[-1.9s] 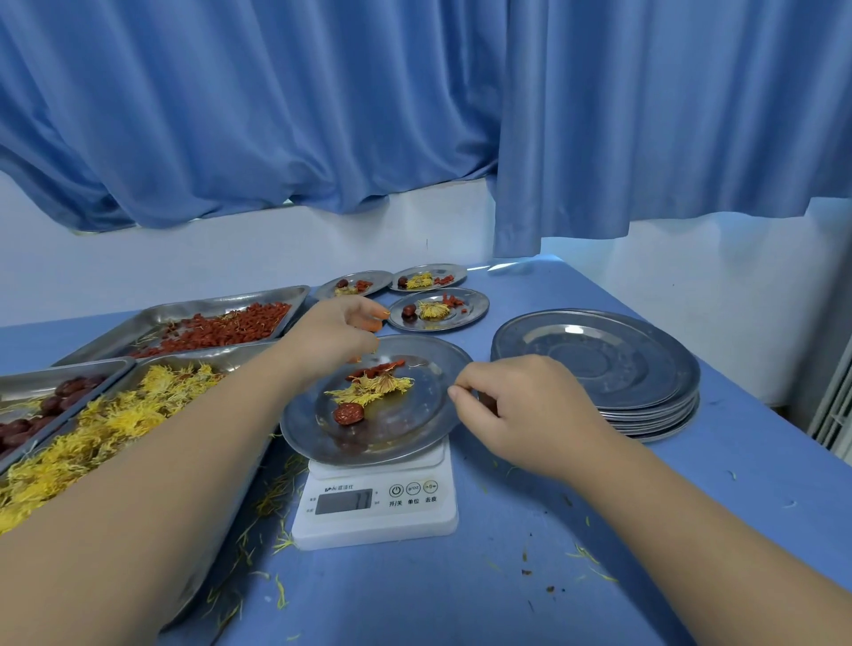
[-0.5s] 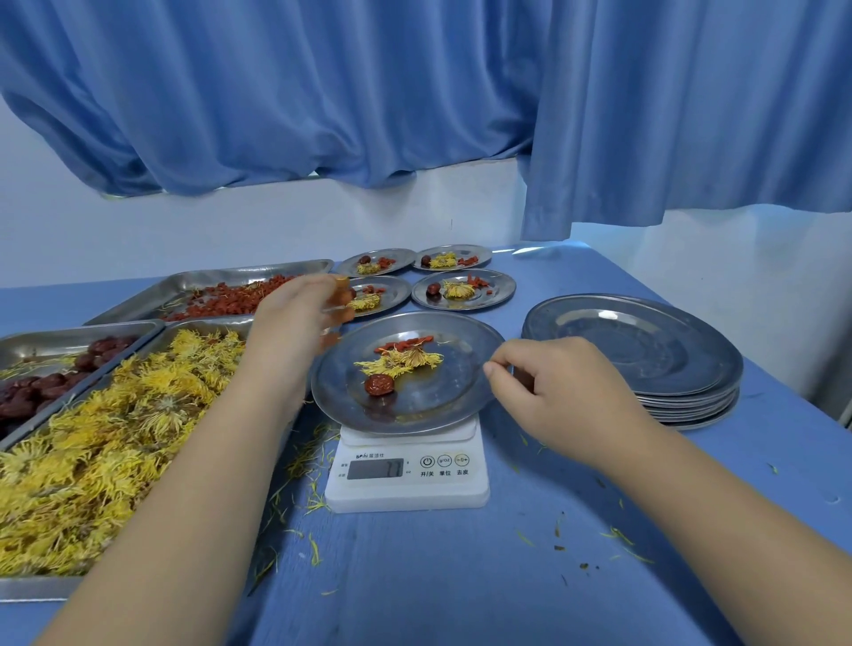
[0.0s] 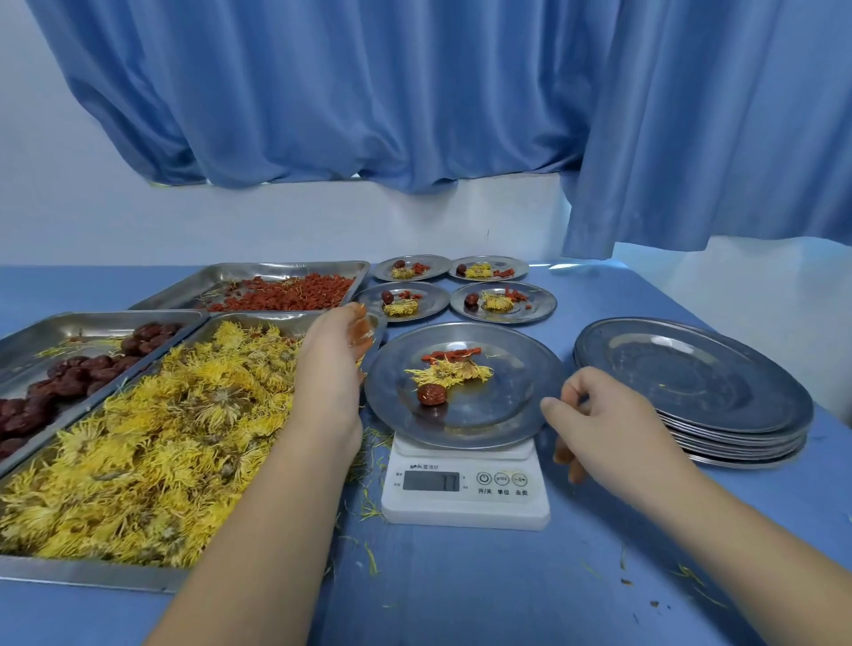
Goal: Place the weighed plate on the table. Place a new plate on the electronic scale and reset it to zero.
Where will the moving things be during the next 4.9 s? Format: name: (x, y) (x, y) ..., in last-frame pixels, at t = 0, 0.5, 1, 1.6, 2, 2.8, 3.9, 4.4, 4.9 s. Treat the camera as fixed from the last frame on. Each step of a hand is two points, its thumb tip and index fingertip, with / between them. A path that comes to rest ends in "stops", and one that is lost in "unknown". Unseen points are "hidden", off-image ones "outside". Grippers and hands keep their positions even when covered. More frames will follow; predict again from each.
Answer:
round steel plate with tea ingredients: (466, 385) (489, 349) (601, 288) (622, 264) (611, 279) (564, 255) (575, 269) stops
left hand: (354, 304)/(371, 310) (343, 286)/(369, 281) (463, 217)/(482, 211) (473, 211)/(511, 209) (457, 221)/(499, 217) (442, 229)/(489, 210) (514, 220)/(547, 219) (407, 317)/(433, 319) (375, 332)/(408, 340)
right hand: (545, 402)/(562, 415) (577, 368)/(592, 365) (694, 311)/(730, 313) (687, 285)/(700, 274) (653, 290)/(656, 275) (570, 264)/(564, 261) (613, 258)/(599, 253) (643, 394)/(645, 350) (668, 418)/(669, 425)

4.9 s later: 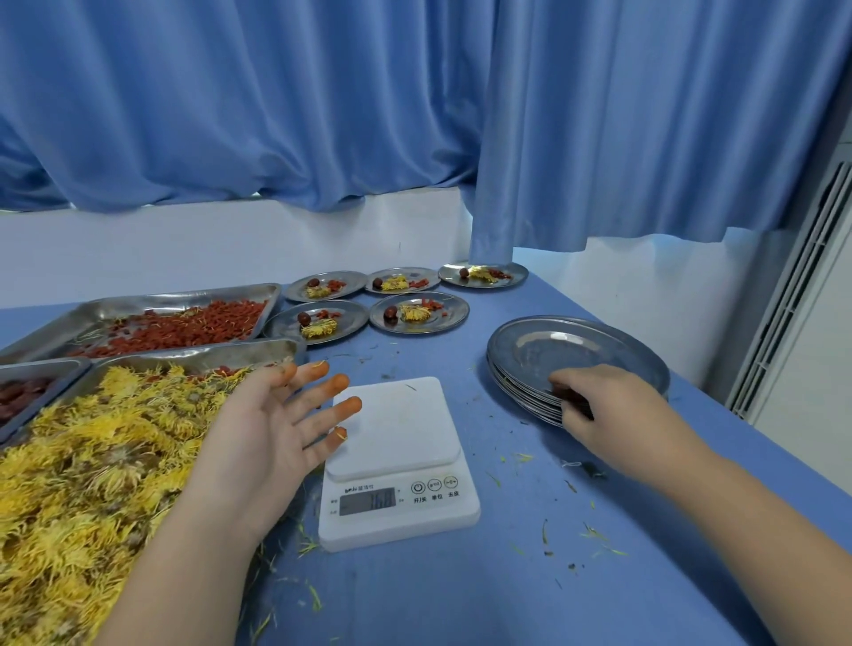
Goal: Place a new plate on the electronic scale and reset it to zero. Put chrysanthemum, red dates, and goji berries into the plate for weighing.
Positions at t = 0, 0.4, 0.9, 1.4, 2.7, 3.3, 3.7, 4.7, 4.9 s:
round steel plate: (576, 358) (559, 357) (406, 384) (394, 407) stops
left hand: (293, 362)/(329, 366) (292, 364)/(324, 365) (216, 360)/(237, 350) (216, 360)/(233, 351) (252, 361)/(263, 353) (289, 359)/(299, 350) (187, 389)/(203, 387) (100, 385)/(126, 382) (101, 382)/(120, 377)
right hand: (567, 403)/(569, 409) (566, 387)/(553, 380) (445, 400)/(438, 406) (422, 481)/(421, 442) (457, 476)/(460, 487) (382, 417)/(372, 434) (378, 447)/(373, 460) (375, 467)/(373, 488) (375, 465)/(373, 488)

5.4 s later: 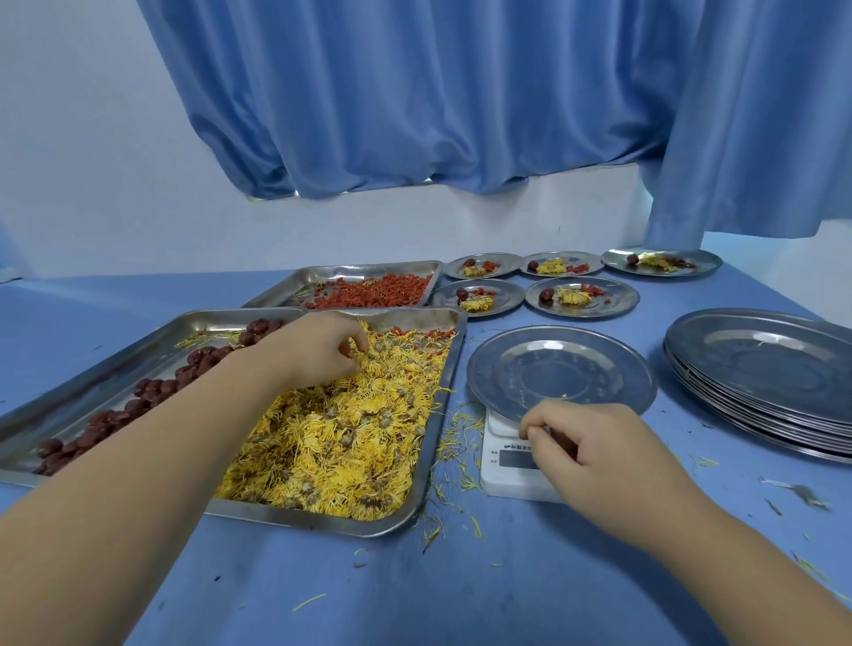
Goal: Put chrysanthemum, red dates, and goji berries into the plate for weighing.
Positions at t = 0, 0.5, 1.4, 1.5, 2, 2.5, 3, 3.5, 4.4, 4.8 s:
bunch of yellow chrysanthemum flowers: (355, 349) (350, 353) (428, 332) (473, 331) (551, 370) stops
dried red date: hidden hidden hidden hidden hidden hidden hidden (208, 390) (466, 346) (506, 367)
left hand: (362, 364)/(368, 349) (347, 355)/(345, 358) (436, 309)/(435, 334) (489, 304)/(487, 333) (562, 274)/(575, 319) (413, 335)/(430, 340) (176, 387)/(205, 387) (195, 397)/(212, 385) (462, 339)/(477, 323) (514, 343)/(509, 334)
right hand: (531, 431)/(527, 451) (532, 430)/(527, 448) (592, 383)/(576, 398) (621, 369)/(599, 381) (617, 370)/(602, 384) (533, 405)/(513, 413) (440, 429)/(424, 428) (441, 426)/(423, 431) (595, 341)/(582, 332) (595, 339)/(583, 330)

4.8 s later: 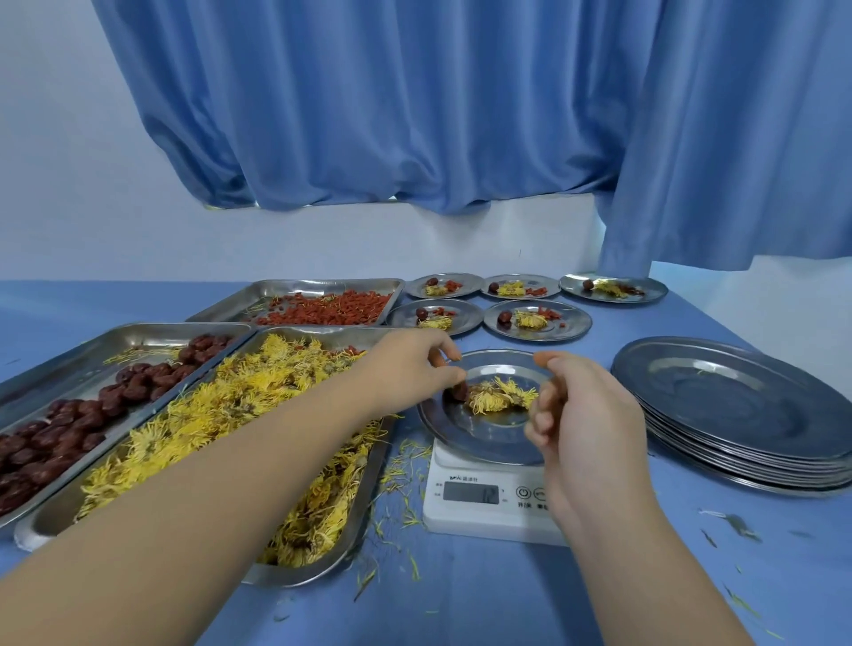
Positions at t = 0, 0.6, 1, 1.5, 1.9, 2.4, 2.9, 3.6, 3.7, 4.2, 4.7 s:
pinch of red goji berries: hidden hidden hidden hidden hidden hidden hidden (355, 311) (356, 309) (358, 296) (478, 324)
left hand: (465, 368)/(461, 358) (347, 325)/(351, 331) (297, 303)/(299, 311) (351, 299)/(353, 309) (354, 319)/(349, 334) (358, 321)/(356, 318) (357, 326)/(355, 328) (364, 313)/(359, 307) (361, 313)/(359, 305) (355, 299)/(363, 296) (474, 325)/(495, 323)
right hand: (541, 368)/(529, 357) (479, 326)/(461, 323) (435, 295)/(431, 315) (466, 308)/(464, 324) (470, 307)/(472, 328) (478, 299)/(479, 322) (477, 309)/(483, 330) (479, 301)/(480, 321) (481, 297)/(482, 317) (489, 286)/(488, 307) (528, 258)/(523, 275)

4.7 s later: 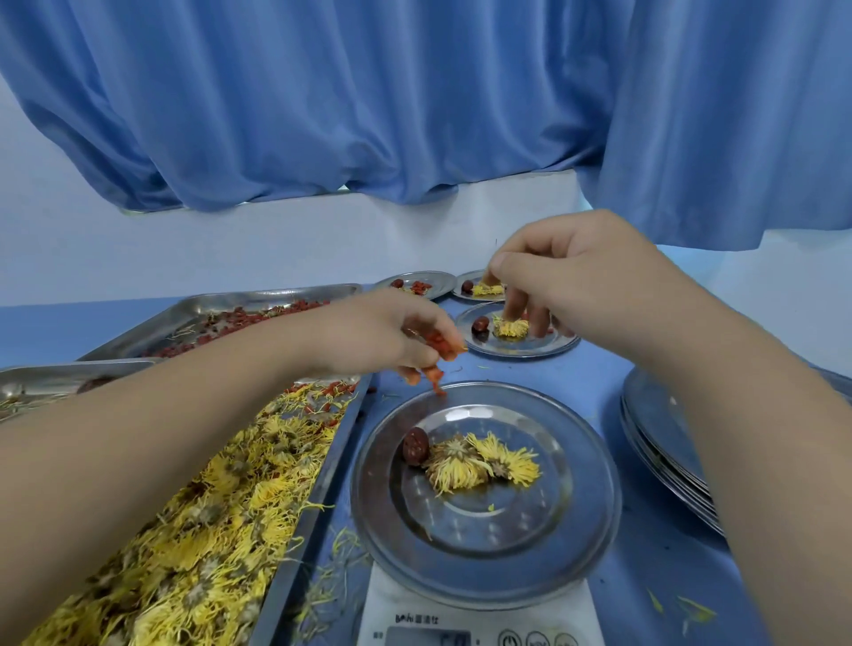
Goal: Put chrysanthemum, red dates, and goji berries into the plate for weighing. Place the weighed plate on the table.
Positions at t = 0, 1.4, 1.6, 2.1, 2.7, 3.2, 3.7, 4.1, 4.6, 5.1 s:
round steel plate: (486, 490) (486, 490) (486, 490) (486, 490) (486, 490) (486, 490) (488, 478) (586, 307) (673, 292) (672, 325)
bunch of yellow chrysanthemum flowers: (479, 462) (479, 462) (479, 462) (479, 462) (479, 462) (479, 462) (479, 462) (585, 301) (672, 291) (671, 323)
dried red date: (415, 446) (415, 446) (415, 446) (415, 446) (415, 446) (450, 391) (486, 334) (514, 289) (620, 286) (622, 321)
pinch of red goji berries: (439, 352) (469, 422) (469, 422) (469, 422) (469, 422) (469, 422) (469, 422) (570, 271) (662, 274) (665, 312)
left hand: (433, 355)/(460, 352) (463, 371)/(477, 355) (451, 390)/(477, 351) (456, 394)/(497, 351) (427, 347)/(442, 337) (375, 371)/(399, 351) (341, 362)/(382, 338) (323, 354)/(367, 320) (346, 355)/(412, 313) (327, 361)/(409, 303)
right hand: (497, 264)/(491, 290) (601, 312)/(599, 337) (647, 463)/(631, 480) (657, 491)/(626, 500) (642, 495)/(620, 496) (597, 503)/(616, 511) (600, 499)/(623, 495) (701, 338)/(738, 330) (763, 311)/(766, 305) (759, 334)/(758, 337)

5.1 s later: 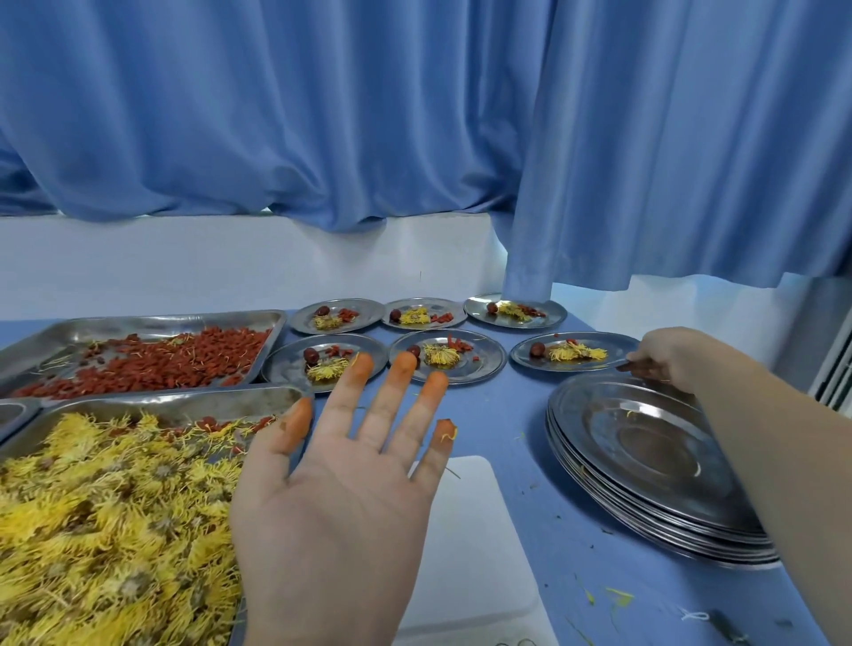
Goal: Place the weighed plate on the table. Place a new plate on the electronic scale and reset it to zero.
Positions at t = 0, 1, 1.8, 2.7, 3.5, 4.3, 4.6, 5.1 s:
round steel plate: (666, 450) (666, 450) (686, 452) (462, 516) (450, 539) stops
left hand: (315, 400)/(384, 341) (371, 397)/(435, 358) (260, 431)/(319, 431) (164, 469)/(223, 448) (182, 479)/(238, 452) (184, 474)/(238, 459) (218, 474)/(265, 472) (379, 543)/(394, 552)
right hand: (638, 360)/(638, 363) (632, 385)/(625, 380) (648, 498)/(669, 514) (531, 586)/(505, 583) (536, 605)/(541, 609) outside outside outside

